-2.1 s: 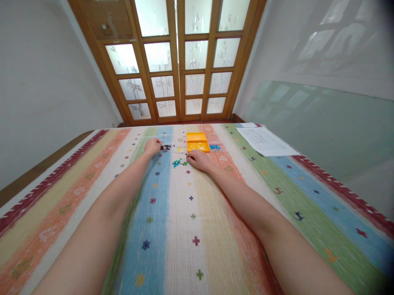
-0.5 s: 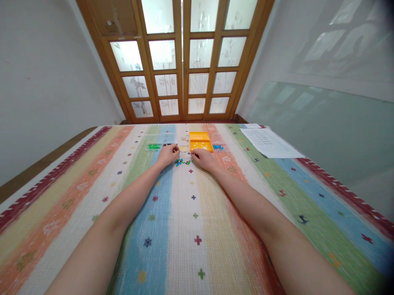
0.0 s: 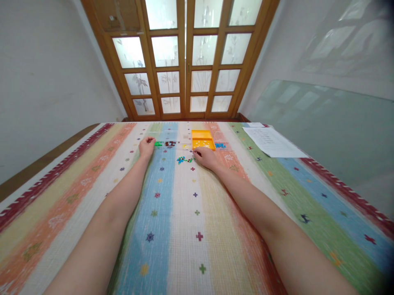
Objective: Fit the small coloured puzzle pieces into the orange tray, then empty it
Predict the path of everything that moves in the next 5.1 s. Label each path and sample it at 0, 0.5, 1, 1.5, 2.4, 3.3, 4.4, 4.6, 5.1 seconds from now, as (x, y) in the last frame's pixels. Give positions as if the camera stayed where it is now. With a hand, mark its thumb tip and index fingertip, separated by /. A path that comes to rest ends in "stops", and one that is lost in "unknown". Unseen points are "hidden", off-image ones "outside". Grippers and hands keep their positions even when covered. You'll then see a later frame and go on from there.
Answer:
left hand: (154, 140)/(155, 140) (154, 142)/(155, 140) (154, 142)/(155, 141) (154, 143)/(155, 142) (155, 143)/(155, 142) (157, 142)/(159, 141) (176, 151)/(179, 151) stops
right hand: (195, 153)/(193, 155) (195, 154)/(193, 155) (187, 158)/(184, 155) (185, 162)/(182, 162) (184, 162)/(182, 161) (187, 162)/(184, 163) (202, 147)/(198, 145) (189, 156)/(186, 154) (189, 157)/(187, 157)

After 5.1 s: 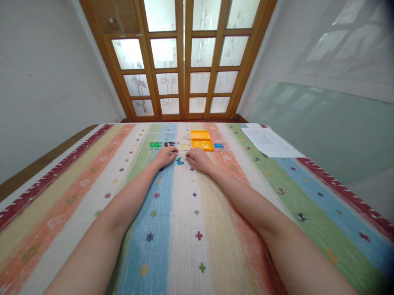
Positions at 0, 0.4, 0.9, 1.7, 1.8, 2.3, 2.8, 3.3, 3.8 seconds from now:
small blue bead: hidden hidden hidden hidden (180, 162) (182, 162) (201, 146) (221, 140) hidden
right hand: (188, 157)/(186, 158) (214, 142)/(211, 141) (206, 145)/(203, 144) (183, 165)/(180, 163) (184, 165)/(180, 164) (185, 166)/(182, 166) (202, 146)/(201, 146) (223, 142)/(221, 140) (217, 142)/(213, 141)

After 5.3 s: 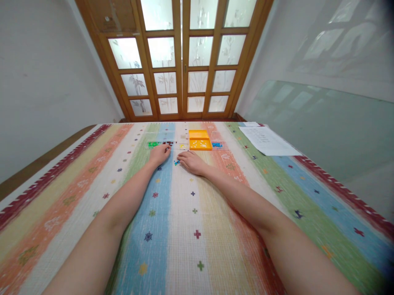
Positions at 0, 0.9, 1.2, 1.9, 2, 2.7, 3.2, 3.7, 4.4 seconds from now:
small dark red bead: hidden hidden hidden (181, 162) (181, 163) (172, 147) hidden hidden hidden
left hand: (170, 150)/(171, 150) (176, 155)/(177, 156) (177, 157)/(178, 158) (180, 160)/(179, 161) (181, 162)/(181, 163) (173, 147)/(173, 147) (166, 143)/(165, 143) (168, 145)/(169, 142) (173, 151)/(175, 147)
right hand: (180, 162)/(177, 160) (194, 149)/(191, 148) (185, 160)/(184, 160) (188, 158)/(186, 159) (190, 155)/(188, 156) (192, 157)/(190, 158) (192, 158)/(191, 159) (185, 160)/(183, 157) (186, 160)/(185, 161)

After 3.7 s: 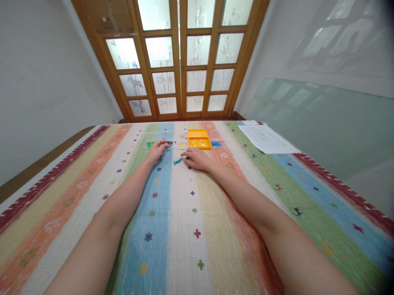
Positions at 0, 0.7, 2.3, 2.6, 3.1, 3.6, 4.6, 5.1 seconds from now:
left hand: (167, 145)/(168, 142) (172, 151)/(174, 147) (174, 152)/(177, 152) (174, 153)/(177, 152) (174, 152)/(176, 152) (182, 157)/(184, 158) (181, 156)/(180, 157) (175, 159)/(178, 156)
right hand: (185, 160)/(182, 157) (185, 159)/(184, 161) (233, 135)/(229, 138) (235, 135)/(230, 139) (235, 136)/(230, 139) (195, 153)/(193, 155) (187, 158)/(186, 158) (187, 157)/(186, 157)

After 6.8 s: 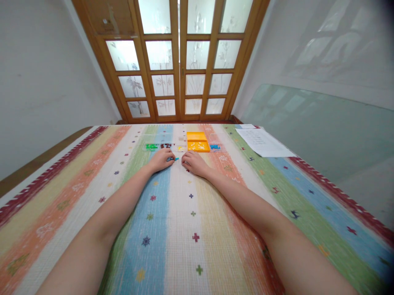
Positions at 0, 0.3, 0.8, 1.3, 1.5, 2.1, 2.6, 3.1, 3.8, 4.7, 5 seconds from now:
small blue bead: (183, 163) (187, 154) (212, 141) (215, 142) (219, 141) hidden hidden hidden hidden hidden hidden
small green bead: hidden hidden (175, 159) (171, 153) (169, 151) (153, 143) (148, 143) hidden hidden hidden hidden
left hand: (174, 161)/(175, 161) (174, 161)/(176, 161) (175, 160)/(175, 161) (171, 156)/(172, 156) (169, 154)/(171, 153) (154, 144)/(154, 142) (149, 144)/(149, 142) unknown
right hand: (183, 163)/(182, 164) (188, 156)/(187, 157) (212, 143)/(210, 140) (216, 144)/(214, 140) (221, 143)/(218, 140) (216, 144)/(213, 142) (210, 146)/(207, 144) (207, 146)/(204, 145) (205, 147)/(202, 147) (203, 149)/(200, 148) (202, 149)/(198, 149)

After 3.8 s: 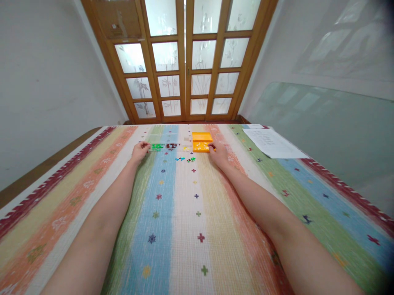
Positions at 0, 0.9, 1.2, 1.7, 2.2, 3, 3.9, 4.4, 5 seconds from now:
small blue bead: hidden hidden hidden (186, 163) (186, 163) (221, 142) (222, 142) hidden hidden
left hand: (152, 146)/(150, 146) (171, 154)/(174, 153) (174, 159)/(176, 159) (183, 163)/(185, 164) (177, 158)/(179, 159) (180, 161)/(183, 159) (182, 162)/(186, 161) stops
right hand: (211, 147)/(208, 147) (209, 149)/(205, 149) (207, 150)/(204, 149) (197, 157)/(193, 157) (188, 167)/(186, 166) (222, 140)/(220, 140) (224, 144)/(222, 142) (219, 144)/(218, 142) (218, 144)/(216, 143)

